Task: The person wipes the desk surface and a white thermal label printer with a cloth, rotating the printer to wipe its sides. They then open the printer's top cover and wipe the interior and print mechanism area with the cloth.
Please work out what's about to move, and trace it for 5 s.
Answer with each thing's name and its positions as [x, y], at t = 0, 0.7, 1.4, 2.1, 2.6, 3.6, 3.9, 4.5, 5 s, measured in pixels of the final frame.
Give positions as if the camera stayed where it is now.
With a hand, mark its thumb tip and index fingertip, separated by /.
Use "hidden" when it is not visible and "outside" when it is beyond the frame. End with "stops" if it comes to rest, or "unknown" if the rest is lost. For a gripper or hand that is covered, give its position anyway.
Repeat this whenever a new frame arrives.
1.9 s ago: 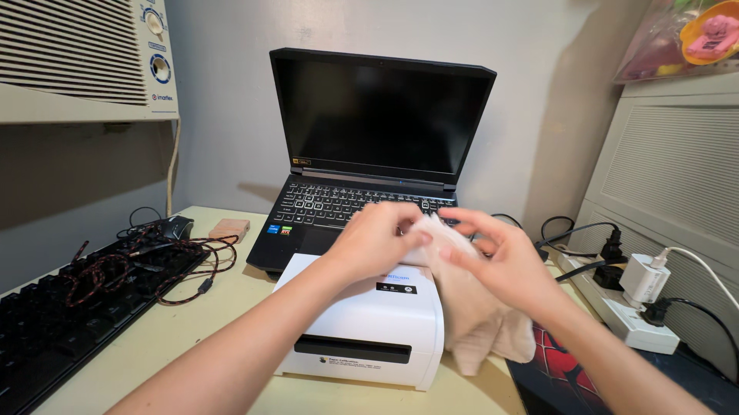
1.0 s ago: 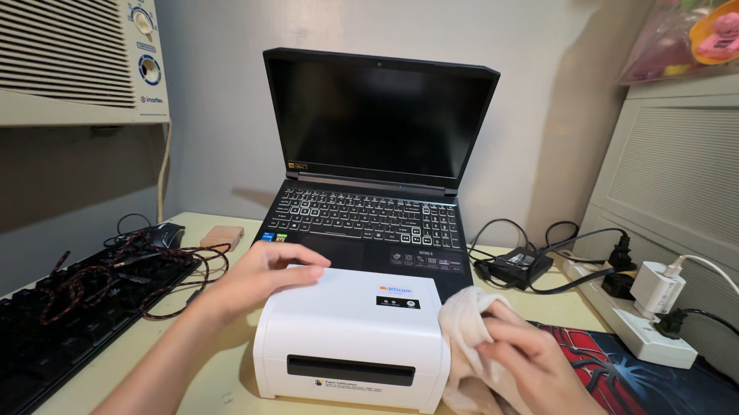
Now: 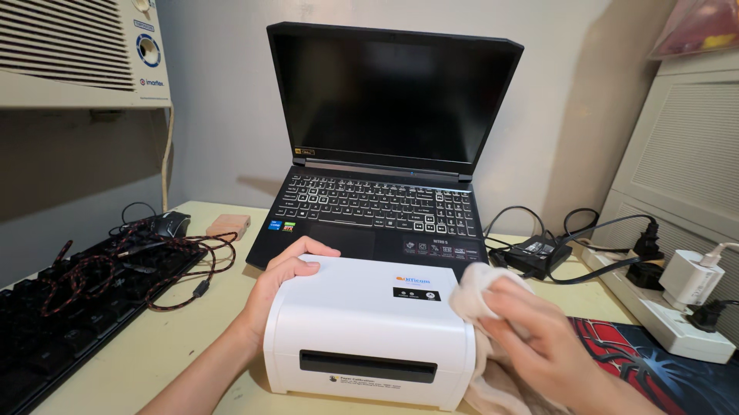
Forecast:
off-white cleaning cloth: [490, 340] [493, 338] [490, 359] [492, 371] [489, 349] [495, 351] stops
left hand: [311, 267]/[335, 259] [311, 267]/[333, 260] [311, 269]/[333, 259] [305, 260]/[330, 255] [329, 371]/[332, 250] [340, 362]/[303, 257] [333, 319]/[303, 254] [303, 258]/[332, 266] [289, 253]/[328, 262]
right hand: [483, 319]/[473, 307] [482, 307]/[465, 296] [485, 320]/[460, 308] [466, 288]/[453, 276] [454, 271]/[432, 278] [446, 273]/[429, 274] [486, 284]/[453, 291] [469, 278]/[448, 275] [413, 286]/[389, 274]

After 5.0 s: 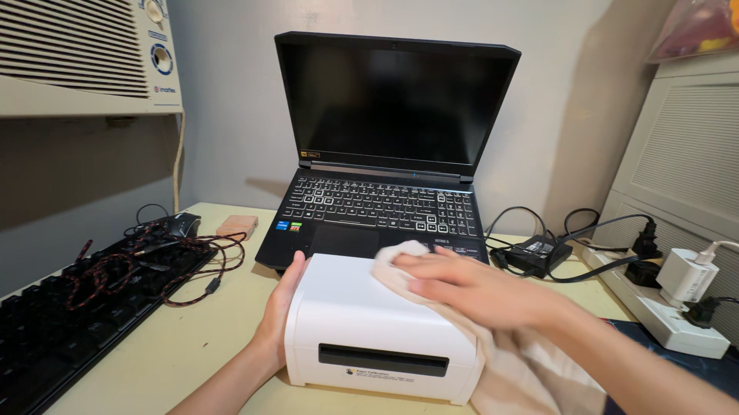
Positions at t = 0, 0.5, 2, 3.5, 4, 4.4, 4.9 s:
off-white cleaning cloth: [502, 344] [439, 279] [521, 373] [466, 375] [504, 350] [497, 342] [483, 348]
left hand: [298, 252]/[336, 261] [313, 273]/[341, 270] [319, 258]/[356, 275] [319, 257]/[362, 273] [319, 257]/[359, 274] [304, 252]/[353, 269] [300, 255]/[348, 268]
right hand: [419, 283]/[395, 272] [291, 297]/[274, 279] [427, 388]/[414, 358] [373, 382]/[363, 352] [475, 281]/[472, 258] [375, 272]/[363, 252] [377, 319]/[352, 275]

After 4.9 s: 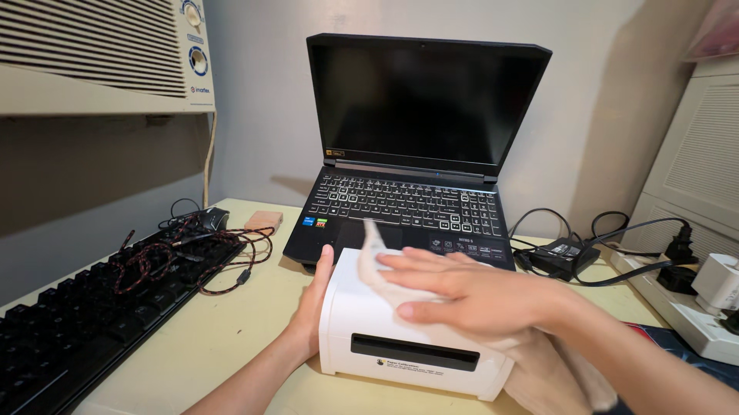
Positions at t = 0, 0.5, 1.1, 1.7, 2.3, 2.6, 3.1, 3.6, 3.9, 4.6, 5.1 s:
off-white cleaning cloth: [508, 344] [449, 290] [300, 225] [231, 249] [230, 254] [239, 307] [236, 328] [254, 329] [244, 323] [262, 326] [252, 332]
left hand: [326, 250]/[371, 264] [339, 242]/[361, 264] [190, 96]/[213, 103] [148, 115]/[165, 109] [187, 128]/[206, 126] [250, 201]/[261, 200] [351, 251]/[350, 244] [327, 297]/[347, 264] [319, 339]/[337, 273] [341, 267]/[327, 233] [348, 253]/[355, 257]
right hand: [403, 311]/[377, 269] [387, 194]/[362, 196] [387, 201]/[382, 174] [313, 381]/[284, 376] [252, 299]/[219, 284] [393, 241]/[383, 231] [434, 256]/[422, 257] stops

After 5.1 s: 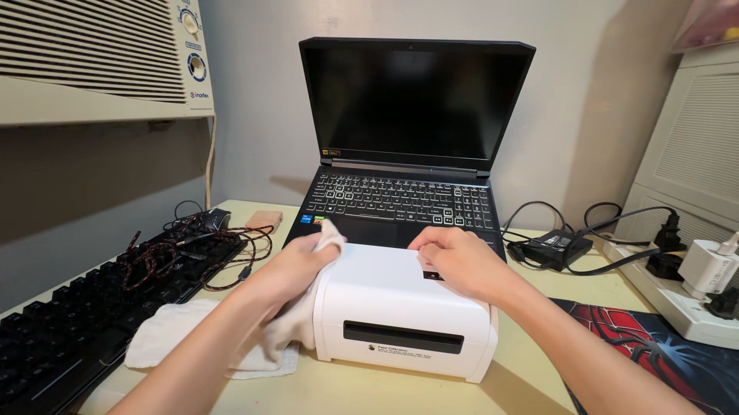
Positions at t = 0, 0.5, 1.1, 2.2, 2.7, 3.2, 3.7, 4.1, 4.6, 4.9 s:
off-white cleaning cloth: [248, 325] [249, 326] [239, 324] [300, 285] [310, 279] [337, 289] [321, 278] [336, 268] [324, 268] [322, 283]
left hand: [340, 247]/[348, 251] [335, 250]/[339, 243] [341, 240]/[349, 251] [452, 274]/[448, 263] [461, 265]/[437, 230] [421, 275]/[409, 255] [467, 278]/[430, 267] [447, 272]/[419, 255] [459, 268]/[422, 266] [413, 263]/[395, 249]
right hand: [424, 250]/[416, 253] [423, 250]/[412, 253] [465, 252]/[449, 245] [470, 258]/[452, 247] stops

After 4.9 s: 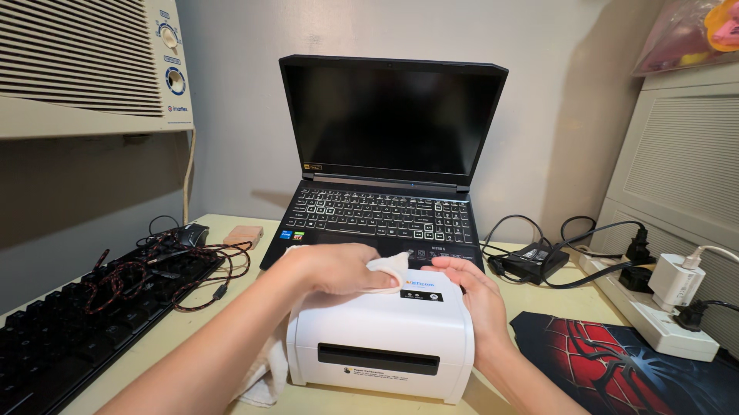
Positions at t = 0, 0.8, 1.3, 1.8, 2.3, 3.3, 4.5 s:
off-white cleaning cloth: [303, 302] [405, 255] [617, 251] [526, 342] [531, 348] [538, 335] [530, 340]
left hand: [395, 281]/[377, 266] [445, 221]/[433, 211] [364, 271]/[348, 269] [346, 264]/[359, 271] [324, 258]/[346, 268] [325, 264]/[343, 264] [325, 265]/[341, 268]
right hand: [451, 272]/[436, 264] [504, 204]/[483, 209] [730, 115]/[677, 110] [481, 305]/[468, 302] [482, 314]/[471, 288] [478, 349]/[485, 321] [462, 295]/[463, 292]

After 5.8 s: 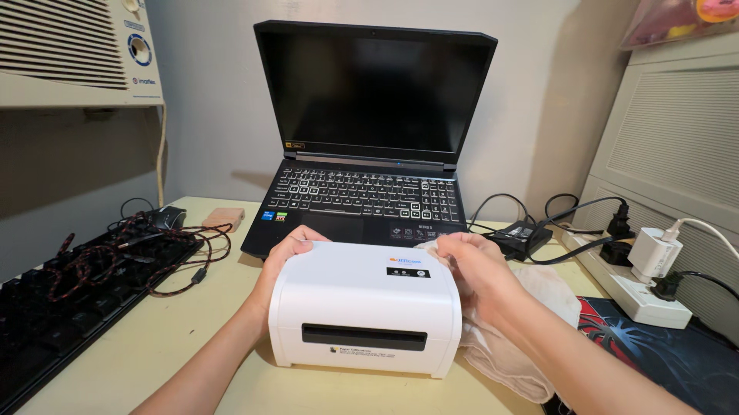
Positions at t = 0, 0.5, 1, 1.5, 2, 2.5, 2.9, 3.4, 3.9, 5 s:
off-white cleaning cloth: [522, 323] [519, 312] [517, 314] [514, 303] [514, 311] [512, 308] [507, 315] [501, 307] [449, 286] [438, 276]
right hand: [437, 249]/[443, 246] [460, 281]/[459, 277] [441, 252]/[444, 251] [460, 278]/[451, 277] [438, 247]/[436, 247] [471, 285]/[459, 278] [448, 256]/[447, 263] [463, 275]/[449, 269] [427, 307]/[405, 294] [386, 276]/[356, 259]

